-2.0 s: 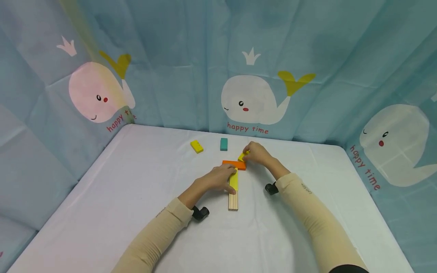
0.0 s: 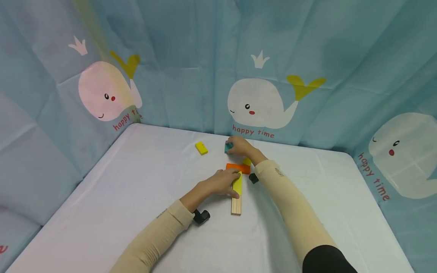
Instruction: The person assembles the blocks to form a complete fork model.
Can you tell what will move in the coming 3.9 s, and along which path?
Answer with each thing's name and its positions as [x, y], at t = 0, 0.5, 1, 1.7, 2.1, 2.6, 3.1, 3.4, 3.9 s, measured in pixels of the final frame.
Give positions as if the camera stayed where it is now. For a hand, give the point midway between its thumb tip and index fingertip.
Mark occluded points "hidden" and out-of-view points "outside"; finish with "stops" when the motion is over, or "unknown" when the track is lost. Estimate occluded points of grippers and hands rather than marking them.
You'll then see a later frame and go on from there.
teal block: [229, 147] [228, 149] [228, 151] [230, 153] [233, 154] [236, 155] [238, 156] stops
right hand: [222, 148] [222, 150] [221, 152] [223, 153] [227, 154] [230, 155] [231, 156] stops

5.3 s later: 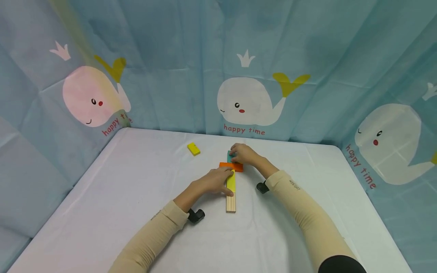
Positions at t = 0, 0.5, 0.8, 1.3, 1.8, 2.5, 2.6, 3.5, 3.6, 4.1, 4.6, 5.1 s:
left hand: [230, 185] [230, 185] [230, 186] [228, 184] [228, 184] [229, 184] [229, 184] [229, 185] [229, 185] [229, 185] [225, 180] [205, 155]
right hand: [225, 159] [227, 159] [227, 159] [230, 159] [235, 166] [233, 181] [233, 183] [227, 195] stops

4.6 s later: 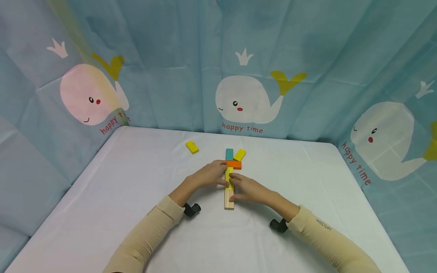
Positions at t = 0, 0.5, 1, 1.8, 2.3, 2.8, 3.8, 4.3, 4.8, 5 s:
short yellow block: [192, 147] [192, 147] [192, 147] [194, 146] [194, 146] [196, 146] [214, 149] [217, 150] stops
left hand: [224, 178] [204, 153] [193, 144] [190, 147] [189, 147] [192, 146] [211, 149] [214, 151] stops

